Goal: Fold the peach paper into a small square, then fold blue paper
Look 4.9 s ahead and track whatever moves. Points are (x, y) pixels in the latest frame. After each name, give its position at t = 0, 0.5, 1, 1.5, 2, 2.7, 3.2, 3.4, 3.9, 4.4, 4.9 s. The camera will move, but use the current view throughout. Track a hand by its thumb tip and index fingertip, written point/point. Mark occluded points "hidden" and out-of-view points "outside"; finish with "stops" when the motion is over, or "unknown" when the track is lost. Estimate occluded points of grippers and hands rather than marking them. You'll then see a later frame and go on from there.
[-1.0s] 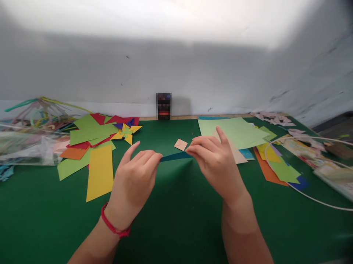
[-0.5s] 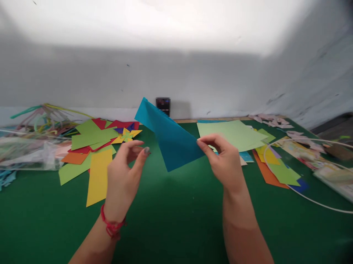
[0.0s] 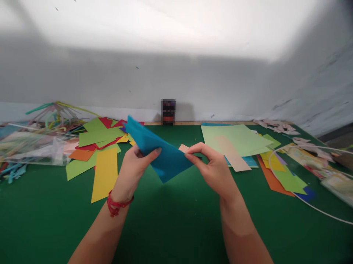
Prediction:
blue paper sheet: (163, 154) (177, 173) (173, 172) (176, 167) (174, 168) (173, 191) (177, 183) stops
left hand: (159, 149)/(157, 144) (168, 166)/(166, 151) (167, 161)/(168, 158) (172, 165)/(174, 159) (174, 163)/(173, 160) (167, 171)/(165, 154) (178, 190)/(180, 177) stops
right hand: (190, 155)/(188, 156) (186, 147)/(173, 144) (193, 158)/(186, 149) (189, 157)/(186, 154) (183, 155)/(182, 153) (189, 170)/(187, 170) (194, 169)/(201, 176) (194, 170)/(200, 176) (195, 171)/(202, 176) (195, 173)/(202, 179) (196, 173)/(201, 180)

